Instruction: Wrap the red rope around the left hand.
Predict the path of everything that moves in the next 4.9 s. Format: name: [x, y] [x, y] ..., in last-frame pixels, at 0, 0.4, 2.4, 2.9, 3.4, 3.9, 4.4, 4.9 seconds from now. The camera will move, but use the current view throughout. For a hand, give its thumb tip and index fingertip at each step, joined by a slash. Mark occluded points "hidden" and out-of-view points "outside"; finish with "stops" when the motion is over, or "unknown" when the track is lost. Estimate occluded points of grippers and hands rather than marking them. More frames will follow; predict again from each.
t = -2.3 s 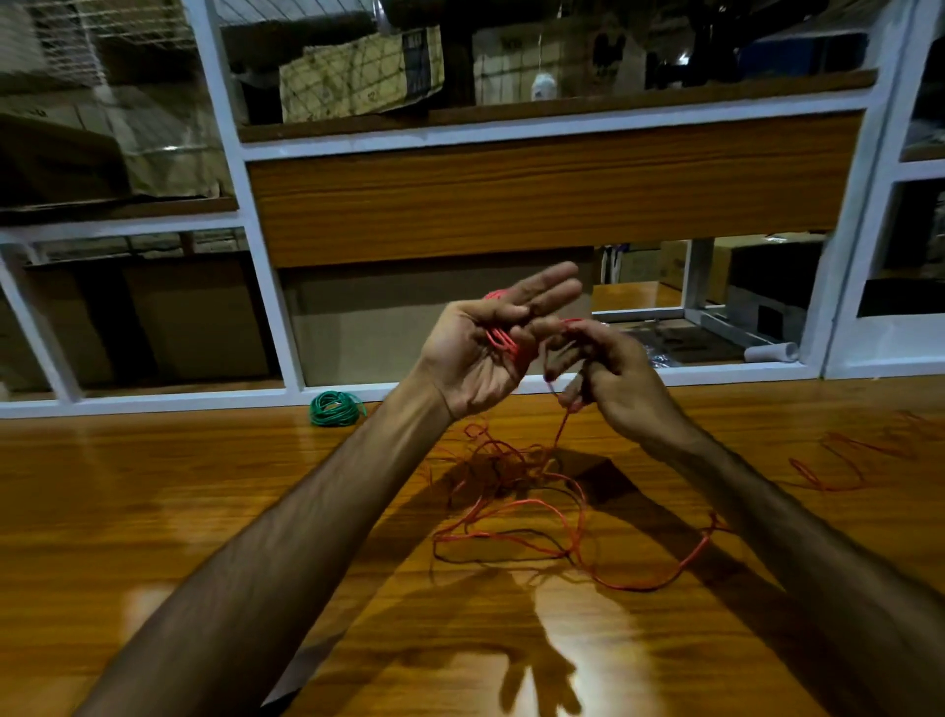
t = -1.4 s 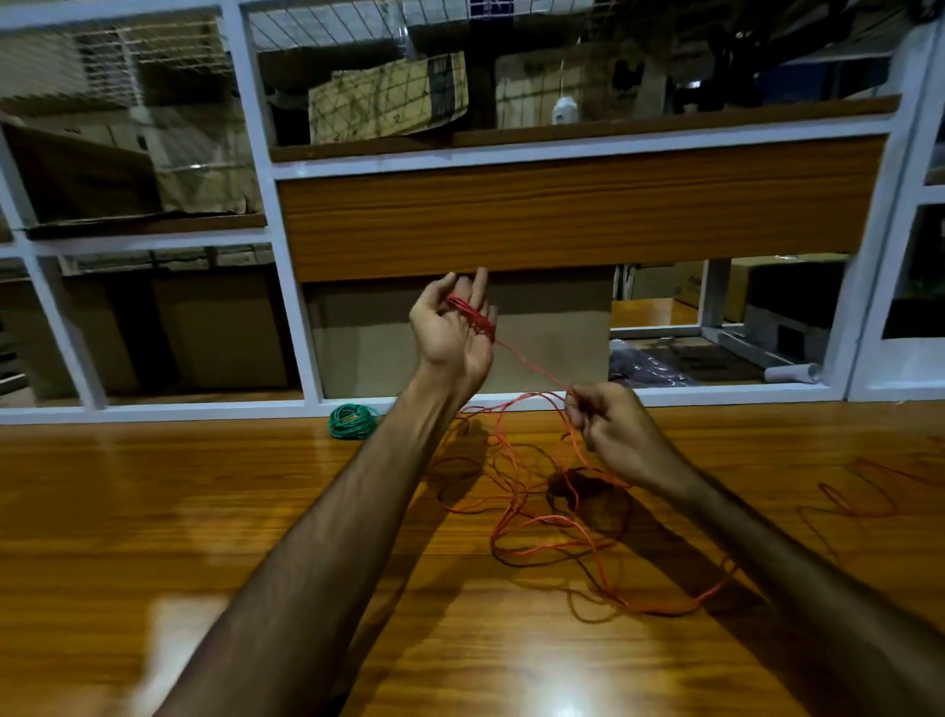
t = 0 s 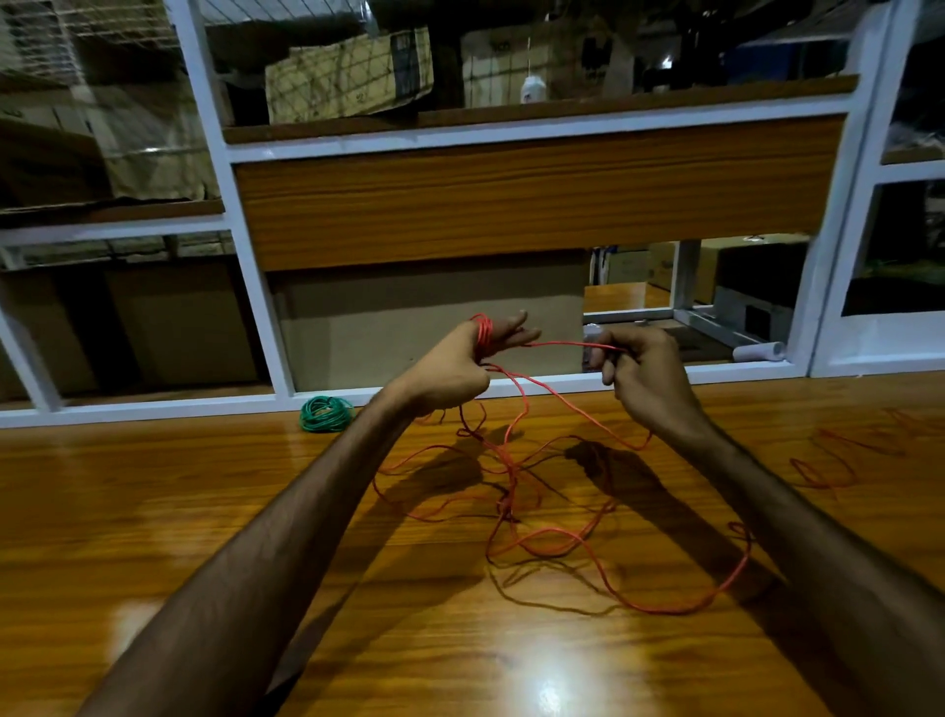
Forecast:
red rope: [483, 331] [449, 331] hidden hidden [479, 311] [443, 322] [468, 363] [490, 397]
left hand: [476, 389]/[520, 318] [443, 285]/[482, 276] unknown
right hand: [617, 355]/[587, 360] [614, 400]/[592, 417] unknown

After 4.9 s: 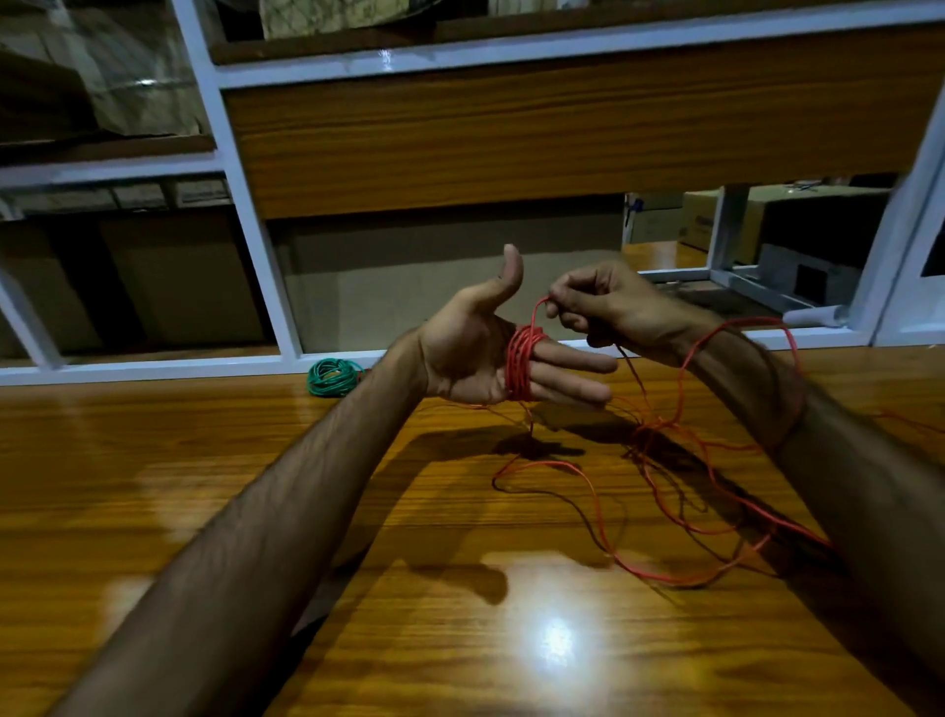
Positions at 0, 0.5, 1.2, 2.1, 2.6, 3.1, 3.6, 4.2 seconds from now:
red rope: [520, 362] [474, 264] [488, 331] [498, 265] [459, 248] [494, 315] [527, 339] [472, 346]
left hand: [527, 251]/[608, 371] [393, 188]/[511, 210] [521, 267]/[534, 365] [387, 172]/[551, 200] [420, 168]/[480, 201] [523, 243]/[546, 343] [550, 372]/[579, 397] [510, 316]/[556, 351]
right hand: [551, 288]/[548, 316] [515, 305]/[508, 338] [533, 341]/[514, 357] [531, 287]/[526, 304] [519, 323]/[508, 337] [542, 341]/[532, 355] [537, 308]/[517, 305] [558, 319]/[525, 314]

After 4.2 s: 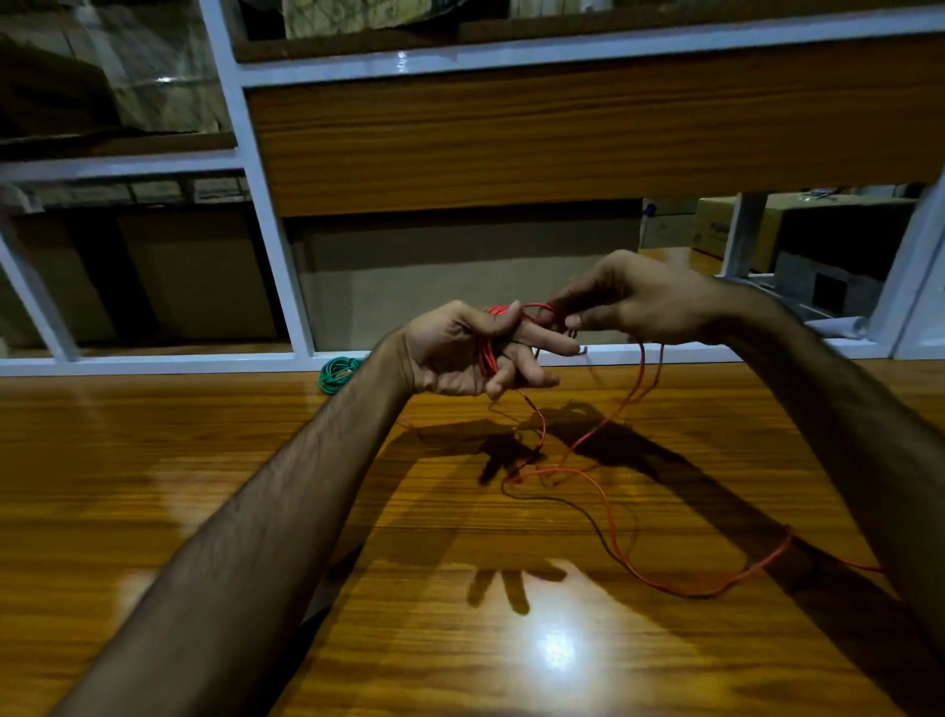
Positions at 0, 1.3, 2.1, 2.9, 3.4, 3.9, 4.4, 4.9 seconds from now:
red rope: [489, 349] [491, 308] [493, 313] [499, 319] [507, 326] [476, 307] [454, 308] [469, 270]
left hand: [528, 320]/[574, 356] [504, 250]/[569, 285] [503, 256]/[567, 294] [514, 261]/[578, 301] [527, 270]/[586, 315] [487, 254]/[547, 279] [445, 262]/[503, 270] [433, 226]/[492, 221]
right hand: [576, 324]/[543, 318] [560, 324]/[538, 317] [561, 318]/[547, 308] [576, 320]/[560, 295] [580, 320]/[571, 314] [614, 340]/[565, 320] [616, 327]/[577, 319] [580, 338]/[537, 334]

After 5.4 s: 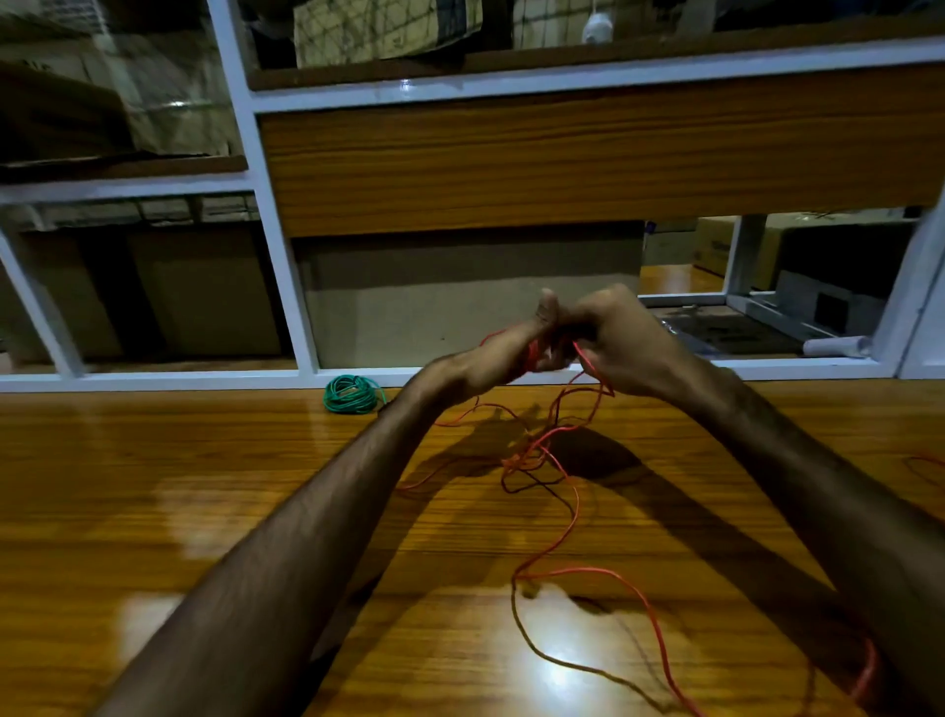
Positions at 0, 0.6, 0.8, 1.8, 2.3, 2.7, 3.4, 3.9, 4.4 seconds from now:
red rope: [533, 352] [548, 359] [560, 361] [476, 275] [490, 308] [531, 337] [535, 307] [528, 291] [521, 298]
left hand: [554, 288]/[578, 344] [576, 379]/[573, 416] [587, 374]/[602, 428] [511, 274]/[513, 245] [503, 339]/[507, 296] [526, 384]/[578, 378] [578, 368]/[636, 323] [547, 282]/[535, 240] [552, 342]/[544, 263]
right hand: [565, 333]/[542, 331] [577, 300]/[568, 279] [578, 302]/[582, 280] [582, 361]/[552, 376] [567, 337]/[554, 359] [606, 270]/[588, 287] [606, 314]/[585, 320] [554, 360]/[553, 369] [557, 329]/[562, 348]

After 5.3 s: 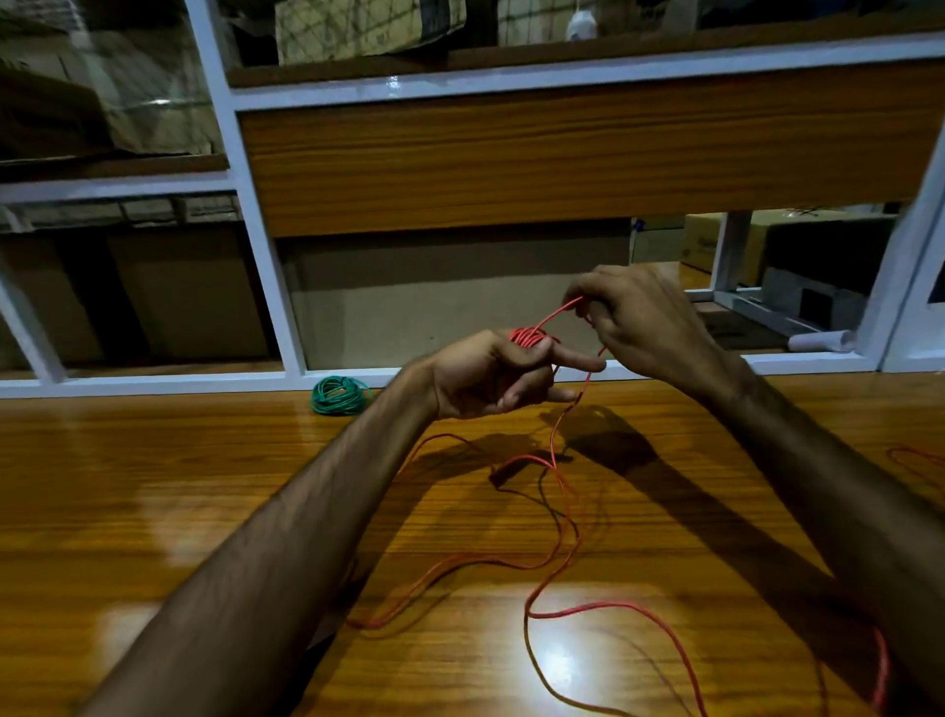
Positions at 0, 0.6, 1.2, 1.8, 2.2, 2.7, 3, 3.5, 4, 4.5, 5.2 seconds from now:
red rope: [526, 339] [502, 319] [488, 302] [496, 308] [481, 291] [482, 278] [493, 297] [508, 307] [516, 316] [515, 316] [523, 324]
left hand: [553, 356]/[590, 371] [526, 300]/[581, 310] [479, 249]/[531, 251] [484, 255]/[528, 254] [465, 251]/[490, 247] [495, 340]/[501, 235] [504, 336]/[520, 307] [530, 339]/[542, 340] [523, 348]/[535, 360] [532, 329]/[538, 345] [532, 336]/[535, 352]
right hand: [583, 296]/[564, 298] [586, 292]/[572, 287] [532, 317]/[523, 322] [536, 343]/[525, 343] [527, 357]/[518, 367] [545, 365]/[526, 360] [536, 377]/[514, 378] [535, 329]/[522, 299] [556, 335]/[527, 308] [568, 325]/[529, 294] [571, 332]/[540, 301]

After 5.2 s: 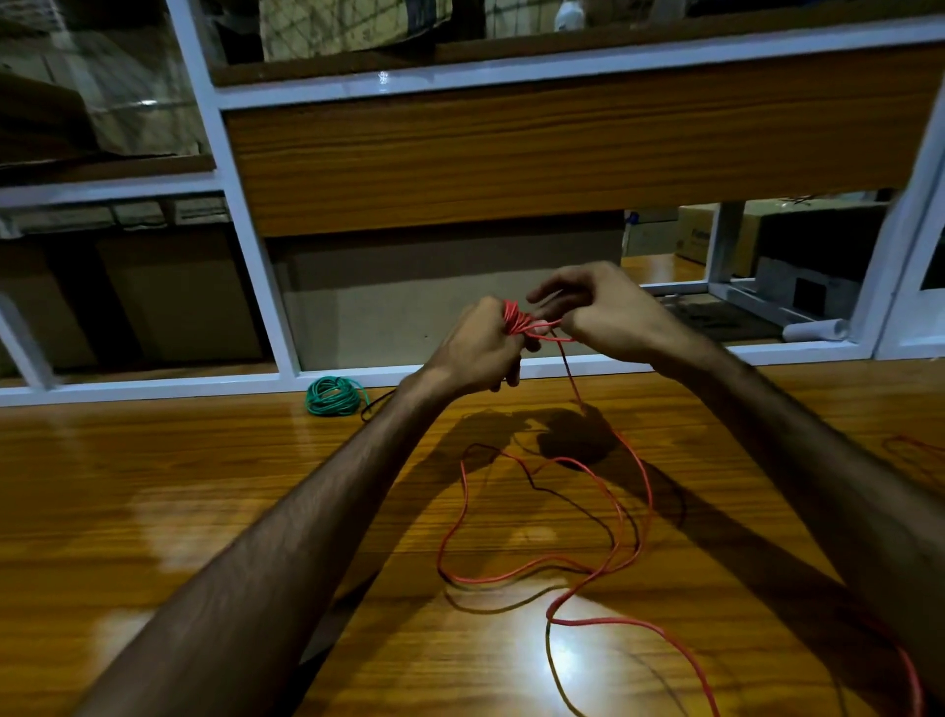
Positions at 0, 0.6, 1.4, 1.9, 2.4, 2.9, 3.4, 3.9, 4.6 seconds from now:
red rope: [515, 319] [520, 322] [529, 335] [529, 335] [544, 361] [525, 336] [516, 297] [524, 321] [545, 330]
left hand: [525, 332]/[529, 348] [541, 346]/[556, 342] [553, 355]/[564, 372] [543, 363]/[557, 381] [570, 380]/[581, 416] [534, 278]/[585, 287] [536, 328]/[514, 264] [537, 359]/[554, 349] [542, 364]/[566, 358]
right hand: [564, 327]/[532, 296] [562, 338]/[521, 307] [560, 350]/[512, 334] [557, 352]/[526, 355] [587, 335]/[560, 332] [574, 359]/[561, 361] unknown

